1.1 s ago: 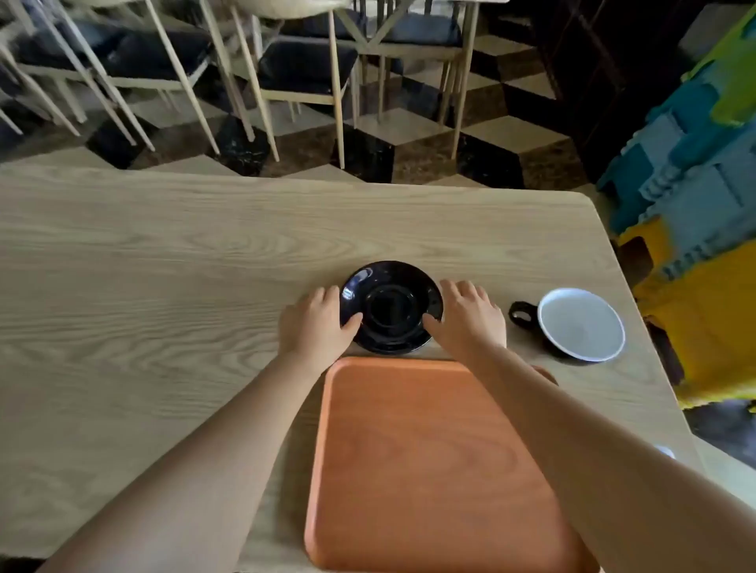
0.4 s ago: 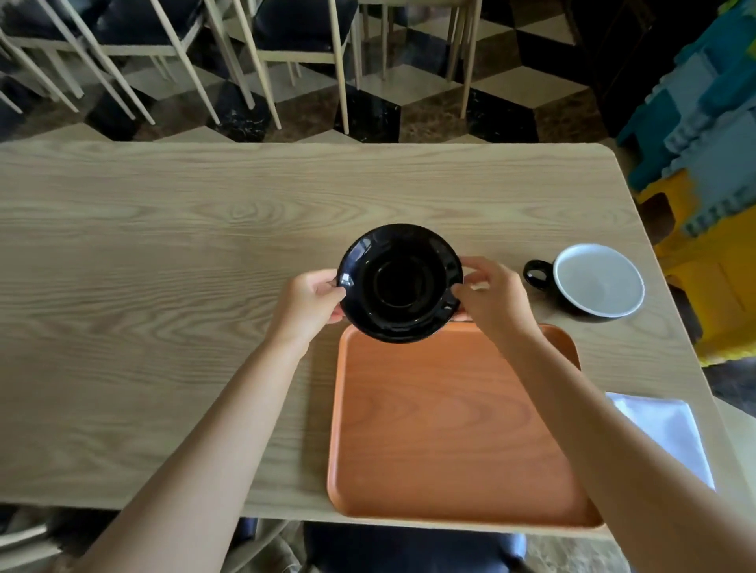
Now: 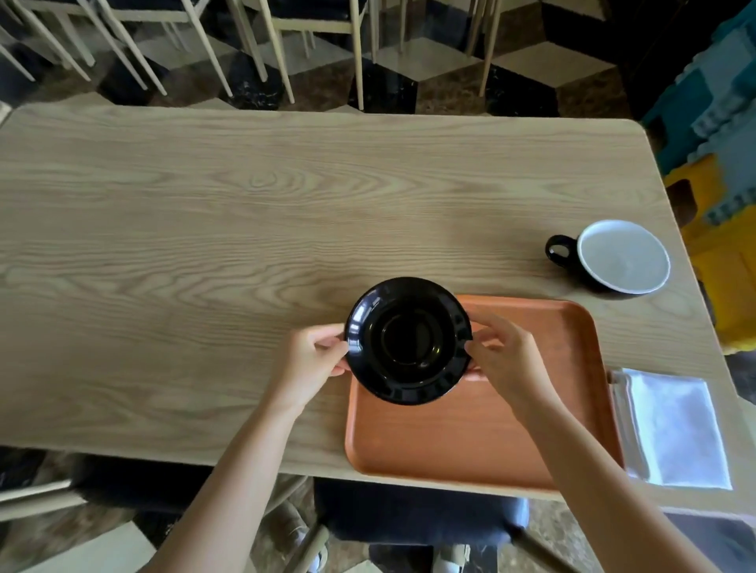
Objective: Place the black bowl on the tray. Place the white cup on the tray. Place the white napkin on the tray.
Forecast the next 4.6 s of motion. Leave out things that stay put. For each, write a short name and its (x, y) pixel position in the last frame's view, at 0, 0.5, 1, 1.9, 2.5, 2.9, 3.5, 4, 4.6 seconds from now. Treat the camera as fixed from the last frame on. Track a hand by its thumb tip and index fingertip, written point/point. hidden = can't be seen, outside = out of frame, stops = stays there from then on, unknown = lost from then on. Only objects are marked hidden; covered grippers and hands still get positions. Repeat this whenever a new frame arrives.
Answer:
black cup with white interior: (620, 259) (620, 259) (620, 259) (620, 259) (605, 268) (553, 309) (559, 321) stops
left hand: (346, 345)/(360, 325) (347, 348)/(368, 335) (355, 326)/(353, 317) (583, 288)/(577, 251) (564, 312)/(562, 266) (517, 356)/(510, 318) (526, 359)/(521, 317) (534, 357)/(522, 309) (654, 478)/(658, 438)
right hand: (468, 345)/(458, 316) (474, 350)/(459, 322) (482, 341)/(477, 316) (617, 294)/(626, 265) (614, 331)/(626, 298) (560, 354)/(586, 291) (574, 361)/(595, 290) (581, 359)/(595, 289) (691, 439)/(712, 398)

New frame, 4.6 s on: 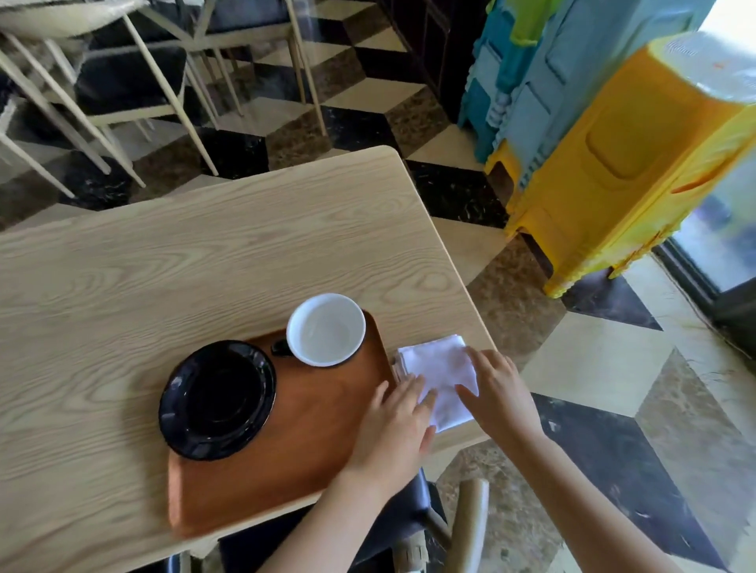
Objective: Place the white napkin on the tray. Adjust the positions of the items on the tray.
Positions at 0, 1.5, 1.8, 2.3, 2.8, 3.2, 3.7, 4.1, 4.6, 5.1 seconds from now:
black saucer-like bowl: (219, 398) (219, 398) (219, 398) (219, 398) (217, 400) (218, 423) (216, 430) (197, 431) stops
black cup with white interior: (325, 331) (325, 331) (325, 331) (325, 331) (325, 331) (325, 331) (325, 331) (325, 331) (325, 332) (312, 344)
folded white napkin: (441, 380) (348, 429) (350, 427) (340, 430) stops
left hand: (432, 427)/(433, 394) (335, 480)/(330, 433) (333, 482)/(333, 442) (295, 469)/(291, 426) (217, 485)/(217, 451) (221, 516)/(221, 476) (220, 518)/(219, 483) (284, 391)/(280, 354) (300, 372)/(298, 370) (294, 389)/(289, 371)
right hand: (458, 384)/(466, 346) (375, 456)/(367, 404) (383, 464)/(373, 415) (332, 448)/(329, 413) (281, 452)/(266, 422) (284, 478)/(266, 446) (279, 486)/(263, 453) (359, 367)/(349, 334) (357, 367)/(357, 355) (344, 378)/(339, 354)

